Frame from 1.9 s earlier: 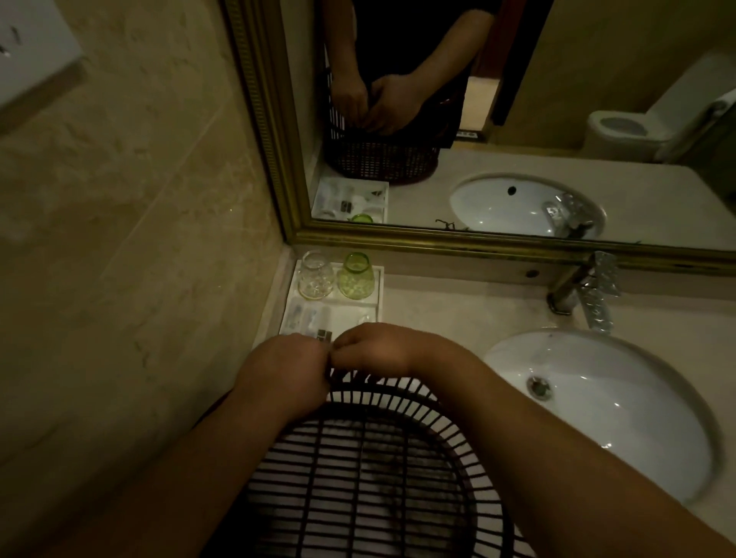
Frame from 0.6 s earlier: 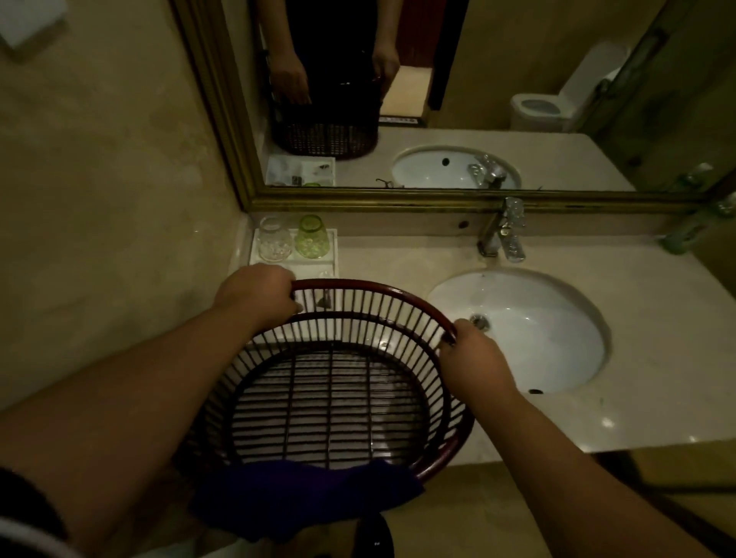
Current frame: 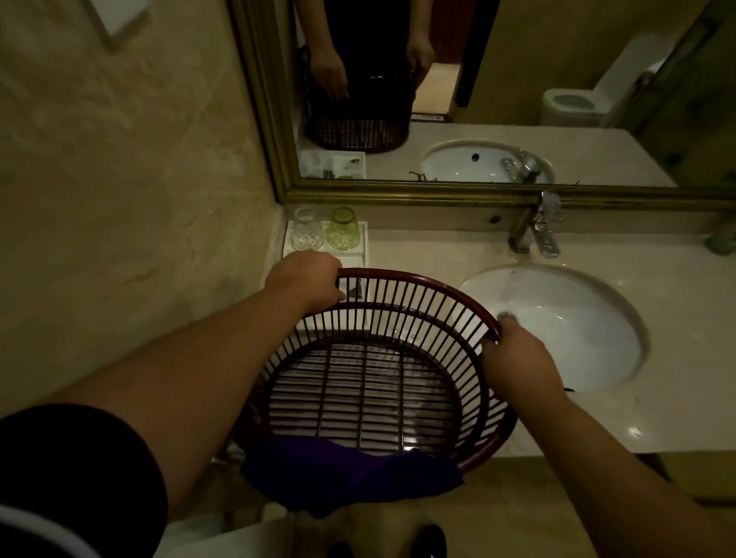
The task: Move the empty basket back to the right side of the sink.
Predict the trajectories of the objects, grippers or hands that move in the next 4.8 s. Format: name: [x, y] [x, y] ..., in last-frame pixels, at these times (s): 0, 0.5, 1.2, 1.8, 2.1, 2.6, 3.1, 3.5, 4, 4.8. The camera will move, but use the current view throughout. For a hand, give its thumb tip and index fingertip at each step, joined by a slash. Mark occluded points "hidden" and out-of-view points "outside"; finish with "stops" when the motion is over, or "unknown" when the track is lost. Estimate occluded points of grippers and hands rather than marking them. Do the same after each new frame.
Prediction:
dark red plastic basket: [370, 380] [371, 388] [381, 394] [399, 380] [459, 363] [575, 352] [618, 326] [622, 308] [639, 292] [635, 274]
left hand: [342, 293]/[332, 286] [331, 307]/[319, 289] [268, 382]/[275, 369] [289, 365]/[303, 352] [378, 336]/[374, 319] [531, 309]/[534, 299] [573, 256]/[586, 245] [599, 231]/[606, 222] [665, 221]/[661, 214] [689, 199]/[687, 194]
right hand: [489, 335]/[489, 335] [500, 339]/[496, 339] [511, 340]/[507, 341] [535, 335]/[534, 336] [619, 328]/[617, 328] outside outside outside outside outside

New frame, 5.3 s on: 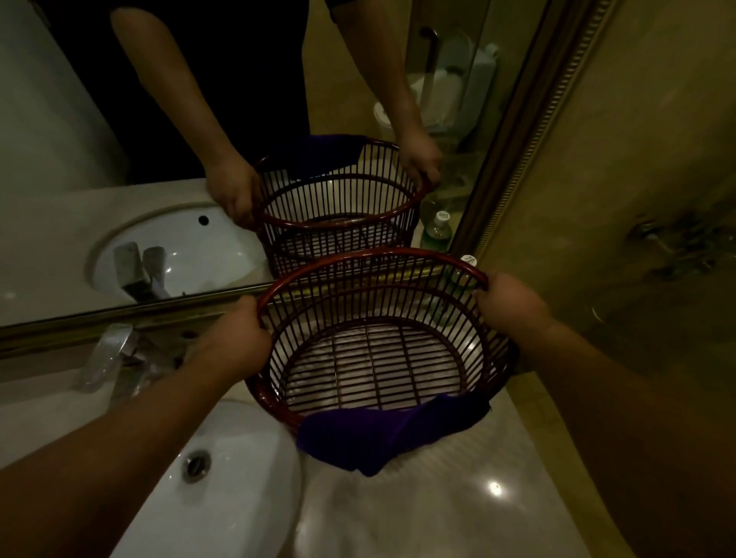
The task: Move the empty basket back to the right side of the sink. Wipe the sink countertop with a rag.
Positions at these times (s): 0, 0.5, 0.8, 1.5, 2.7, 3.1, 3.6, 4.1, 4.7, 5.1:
purple rag: [388, 431] [388, 431] [388, 431] [337, 429] outside outside outside outside outside outside
left hand: [265, 326]/[264, 314] [276, 328]/[266, 299] [354, 393]/[294, 409] [294, 417]/[279, 411] outside outside outside outside outside outside
right hand: [477, 289]/[474, 288] [479, 297]/[494, 274] [460, 344]/[481, 362] [393, 423]/[407, 407] outside outside outside outside outside outside

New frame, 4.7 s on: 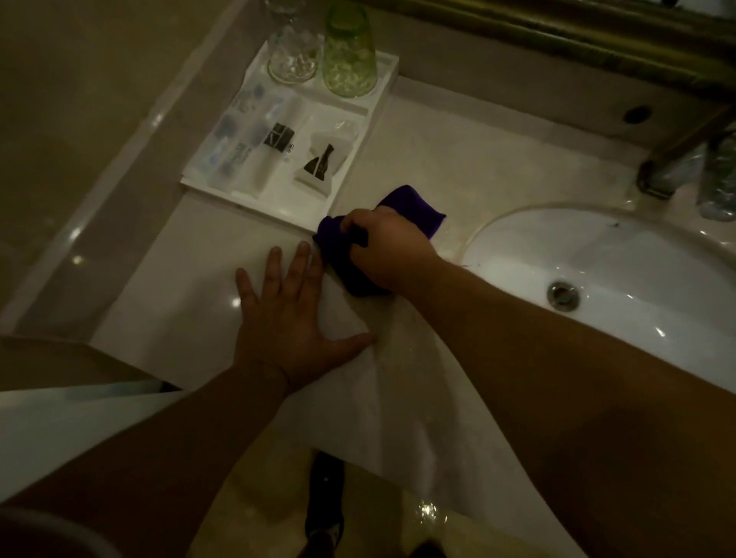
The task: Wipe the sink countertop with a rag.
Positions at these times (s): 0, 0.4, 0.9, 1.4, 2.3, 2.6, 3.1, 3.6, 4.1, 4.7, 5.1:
purple rag: [370, 239] [377, 286] [406, 354] [467, 418] [584, 490] [621, 508] [686, 534] [692, 544] [677, 556] [688, 508] [685, 455]
left hand: [365, 331]/[314, 251] [368, 342]/[316, 259] [394, 408]/[341, 307] [464, 491]/[414, 361] [569, 540]/[525, 402] [559, 538]/[522, 404] [565, 540]/[522, 403] [577, 550]/[525, 400] outside/[647, 400] [579, 411]/[585, 396] [543, 341]/[541, 326]
right hand: [352, 244]/[344, 223] [359, 293]/[350, 273] [387, 366]/[377, 344] [438, 439]/[429, 404] [563, 497]/[552, 459] [603, 510]/[588, 471] [666, 527]/[650, 493] [697, 535]/[664, 499] outside/[720, 485] outside outside

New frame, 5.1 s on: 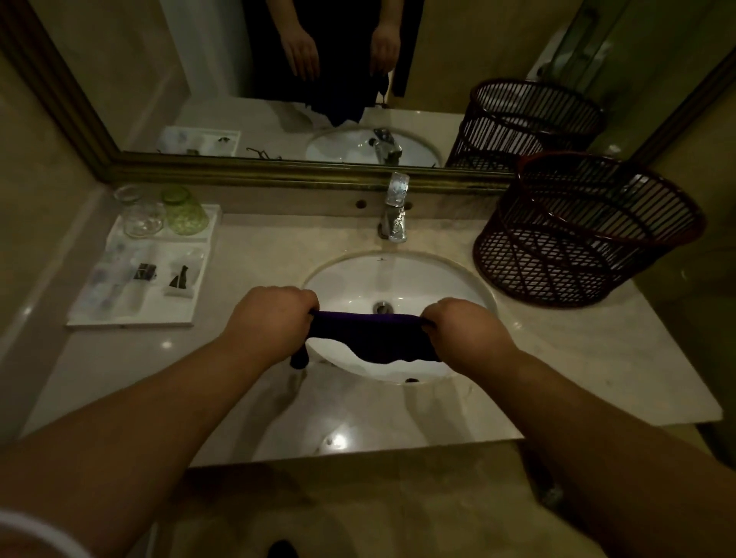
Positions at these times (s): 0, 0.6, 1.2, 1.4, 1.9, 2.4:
purple rag: [370, 336] [425, 299] [599, 235] [637, 220] [627, 239] [634, 239]
left hand: [306, 316]/[307, 312] [362, 269]/[362, 268] [536, 201]/[528, 203] [581, 182]/[572, 183] [572, 203]/[569, 205] [612, 207]/[598, 169]
right hand: [421, 328]/[422, 327] [499, 294]/[496, 295] [668, 246]/[664, 250] [706, 227]/[703, 233] [688, 231]/[678, 233] [708, 224]/[717, 206]

